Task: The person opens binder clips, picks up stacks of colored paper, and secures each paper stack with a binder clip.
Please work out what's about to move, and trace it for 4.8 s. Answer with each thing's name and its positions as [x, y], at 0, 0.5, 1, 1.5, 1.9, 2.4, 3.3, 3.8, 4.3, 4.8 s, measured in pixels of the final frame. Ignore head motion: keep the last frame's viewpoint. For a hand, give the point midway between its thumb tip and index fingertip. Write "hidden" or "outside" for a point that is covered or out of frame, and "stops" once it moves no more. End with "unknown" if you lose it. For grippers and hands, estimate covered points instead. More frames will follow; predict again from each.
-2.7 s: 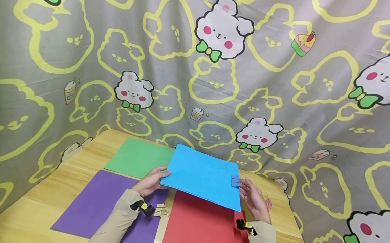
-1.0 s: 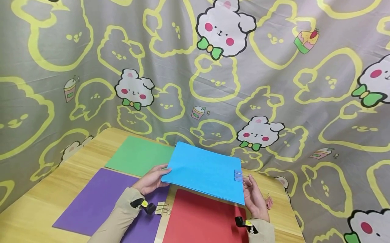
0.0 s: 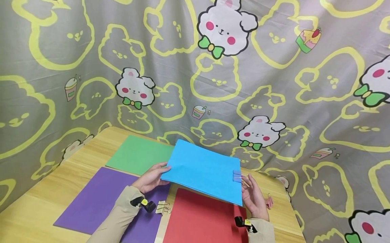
blue paper stack: [204, 172] [204, 173] [204, 171] [204, 171] [203, 168] [204, 168] [216, 174] [215, 176] [210, 177] [210, 176]
blue binder clip: [238, 176] [238, 177] [238, 175] [237, 176] [237, 174] [237, 174] [247, 178] [244, 180] [240, 182] [236, 177]
left hand: [168, 166] [169, 166] [169, 165] [169, 165] [169, 164] [169, 164] [177, 171] [178, 176] [178, 180] [180, 181]
right hand: [246, 177] [247, 177] [246, 178] [246, 177] [242, 176] [233, 178] [243, 181] stops

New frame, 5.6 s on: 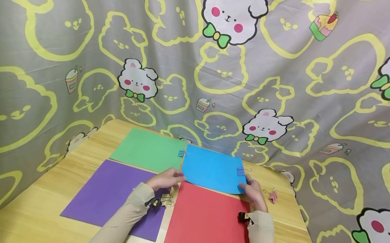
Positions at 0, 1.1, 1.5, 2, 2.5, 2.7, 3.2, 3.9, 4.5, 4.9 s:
blue paper stack: [213, 170] [222, 177] stops
red paper stack: [208, 214] [208, 214] [208, 214] [208, 214] [208, 214] [208, 214] [218, 225] [217, 219] [226, 221] [223, 218]
pink binder clip: [273, 196] hidden hidden [272, 201] [270, 206] [272, 206] [268, 204] [272, 204] [276, 197] [275, 193]
left hand: [185, 177] [194, 192] [194, 206] [187, 201] [187, 203] [187, 204] [191, 196] [195, 186] [203, 196] [199, 189]
right hand: [244, 180] [279, 184] [273, 190] [276, 197] [276, 203] [278, 202] [274, 204] [276, 202] [283, 197] [280, 195]

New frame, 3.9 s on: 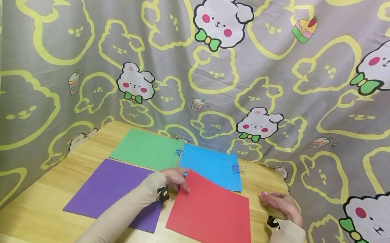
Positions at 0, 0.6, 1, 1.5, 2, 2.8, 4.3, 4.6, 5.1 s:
red paper stack: [211, 210] [219, 211] [216, 209] [208, 197] [203, 182] [199, 173] [200, 169] stops
pink binder clip: [264, 198] [269, 191] [267, 187] [267, 184] [262, 179] [247, 173] [236, 170] stops
left hand: [191, 181] [198, 191] [194, 184] [180, 171] [171, 162] [166, 156] stops
right hand: [269, 196] [275, 191] [272, 189] [275, 185] [269, 182] [255, 172] [241, 171] stops

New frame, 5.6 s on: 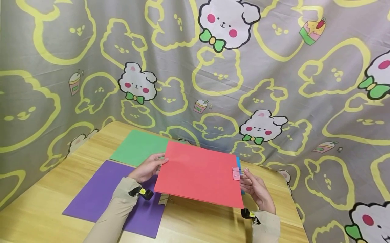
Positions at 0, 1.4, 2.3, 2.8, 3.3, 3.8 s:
left hand: [169, 157] [167, 156] [166, 155] [166, 155] [168, 154] [175, 166]
right hand: [243, 174] [242, 174] [241, 174] [242, 170] [228, 174] [236, 173]

